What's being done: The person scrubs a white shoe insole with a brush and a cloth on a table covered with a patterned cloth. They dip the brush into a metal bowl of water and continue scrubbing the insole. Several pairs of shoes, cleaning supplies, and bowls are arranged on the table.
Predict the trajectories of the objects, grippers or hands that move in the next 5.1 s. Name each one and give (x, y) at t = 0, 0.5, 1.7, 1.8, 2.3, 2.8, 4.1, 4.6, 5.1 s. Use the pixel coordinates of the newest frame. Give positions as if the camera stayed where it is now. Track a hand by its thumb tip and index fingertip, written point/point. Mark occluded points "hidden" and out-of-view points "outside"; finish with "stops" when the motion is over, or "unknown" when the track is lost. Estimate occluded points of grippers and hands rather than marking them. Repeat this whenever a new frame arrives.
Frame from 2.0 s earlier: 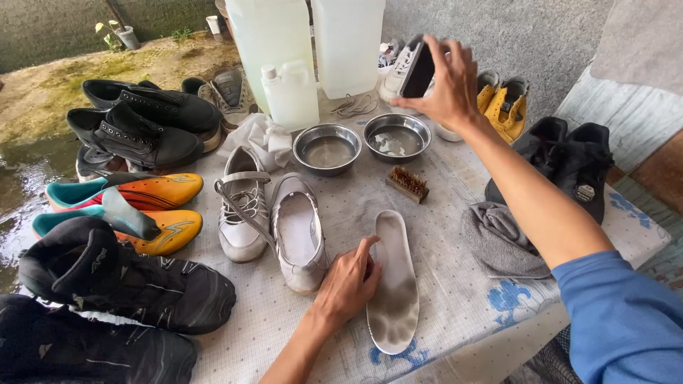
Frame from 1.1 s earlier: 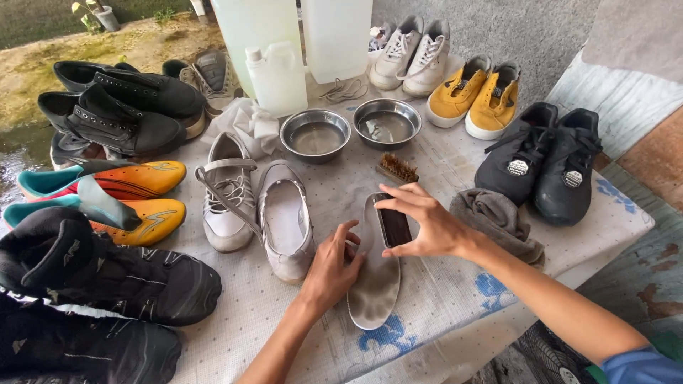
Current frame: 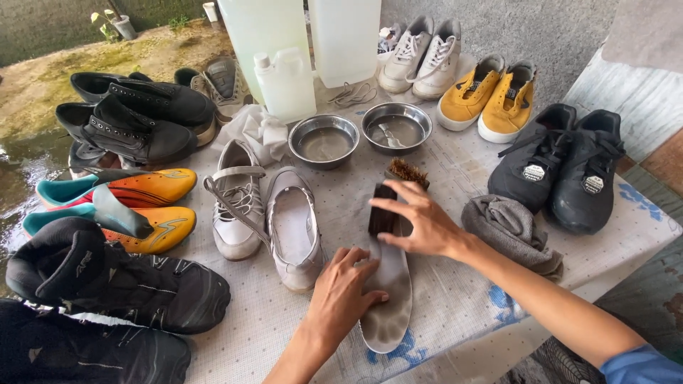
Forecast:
black shoe brush: (383, 210) (379, 199) (384, 211) (390, 199) (389, 202) (388, 207) (376, 223) (380, 217) (380, 216)
stained white insole: (386, 284) (386, 281) (387, 284) (388, 282) (387, 284) (388, 291) (386, 306) stops
left hand: (384, 300)/(377, 264) (385, 302)/(379, 267) (385, 303)/(380, 262) (386, 301)/(381, 260) (385, 302)/(379, 258) (388, 309)/(379, 261) (393, 325)/(373, 280) stops
right hand: (378, 239)/(368, 202) (372, 228)/(366, 192) (382, 239)/(369, 202) (384, 226)/(377, 192) (383, 231)/(375, 194) (384, 237)/(375, 200) (370, 253)/(360, 214) (371, 247)/(366, 208) (373, 244)/(367, 205)

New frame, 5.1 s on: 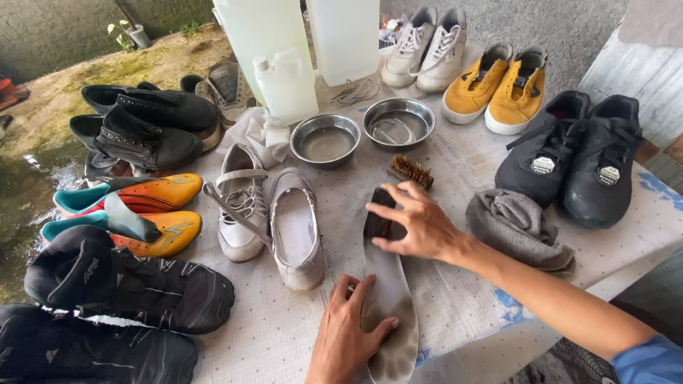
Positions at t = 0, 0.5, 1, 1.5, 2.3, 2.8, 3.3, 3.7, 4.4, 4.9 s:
black shoe brush: (380, 214) (377, 219) (382, 221) (384, 216) (387, 208) (390, 209) (390, 218) (399, 257) (393, 238) (384, 214)
left hand: (395, 323)/(375, 279) (396, 324)/(377, 280) (396, 323)/(376, 280) (396, 322)/(375, 278) (397, 323)/(376, 280) (397, 324)/(376, 279) (398, 324)/(376, 279) (410, 333)/(376, 278) stops
right hand: (373, 244)/(367, 203) (368, 249)/(361, 210) (379, 250)/(368, 213) (378, 245)/(370, 208) (378, 232)/(377, 198) (384, 239)/(376, 202) (394, 248)/(375, 216) (412, 287)/(382, 255) (399, 270)/(376, 236) (377, 245)/(372, 206)

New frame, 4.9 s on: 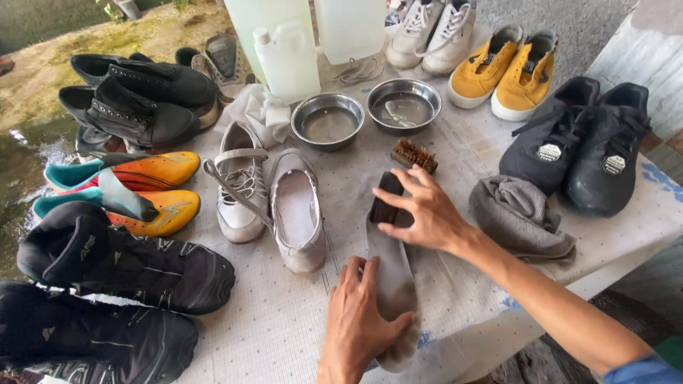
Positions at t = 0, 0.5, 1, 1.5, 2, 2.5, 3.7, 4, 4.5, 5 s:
black shoe brush: (388, 198) (391, 200) (388, 210) (391, 208) (394, 204) (398, 202) (398, 198) (406, 219) (409, 240) (409, 230)
left hand: (414, 318)/(378, 261) (413, 320)/(379, 265) (381, 276)/(372, 273) stops
right hand: (380, 230)/(377, 190) (384, 230)/(377, 192) (388, 241)/(374, 207) (390, 237)/(377, 202) (391, 233)/(378, 198) (402, 230)/(382, 200) (398, 232)/(385, 199) (409, 249)/(391, 215) (415, 274)/(393, 236) (408, 266)/(392, 225)

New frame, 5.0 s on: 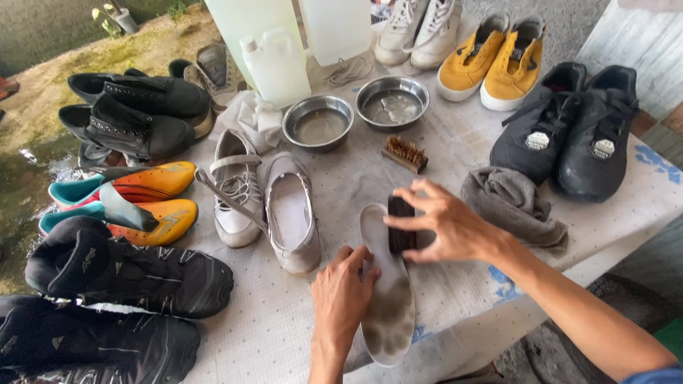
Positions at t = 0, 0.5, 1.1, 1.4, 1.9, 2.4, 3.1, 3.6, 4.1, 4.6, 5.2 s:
black shoe brush: (401, 224) (400, 207) (404, 215) (392, 222) (394, 223) (399, 248) (389, 213) (395, 208) (398, 218) (405, 223) (390, 187)
right hand: (402, 259)/(384, 220) (396, 238)/(387, 200) (404, 248)/(389, 210) (394, 253)/(378, 220) (400, 253)/(377, 222) (408, 281)/(383, 248) (391, 243)/(376, 210) (394, 237)/(380, 205) (400, 249)/(382, 216) (407, 255)/(388, 221) (387, 215)/(375, 182)

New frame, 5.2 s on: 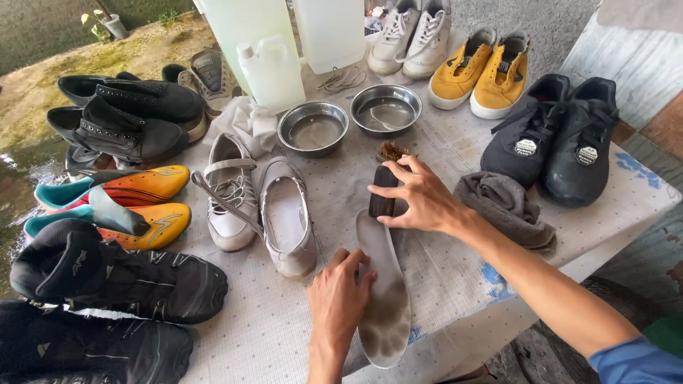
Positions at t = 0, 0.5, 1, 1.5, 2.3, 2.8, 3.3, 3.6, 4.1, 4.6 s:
black shoe brush: (384, 192) (374, 196) (377, 198) (377, 198) (374, 206) (380, 204) stops
right hand: (381, 220)/(369, 187) (368, 223)/(361, 189) (366, 222)/(366, 186) (368, 225)/(364, 188) (365, 236)/(358, 199) (377, 234)/(366, 199) (390, 231)/(371, 200) stops

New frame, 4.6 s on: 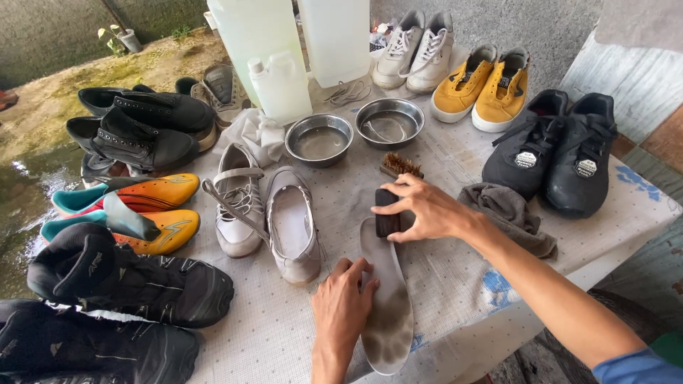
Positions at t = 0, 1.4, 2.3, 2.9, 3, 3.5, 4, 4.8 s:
black shoe brush: (387, 213) (373, 214) (381, 224) (381, 202) (378, 216) (387, 228) (391, 218) (399, 230)
right hand: (392, 239)/(373, 211) (364, 241)/(361, 203) (381, 255)/(366, 220) (373, 227)/(370, 194) (375, 244)/(365, 211) (391, 257)/(372, 225) (393, 246)/(377, 216) (400, 259)/(382, 227)

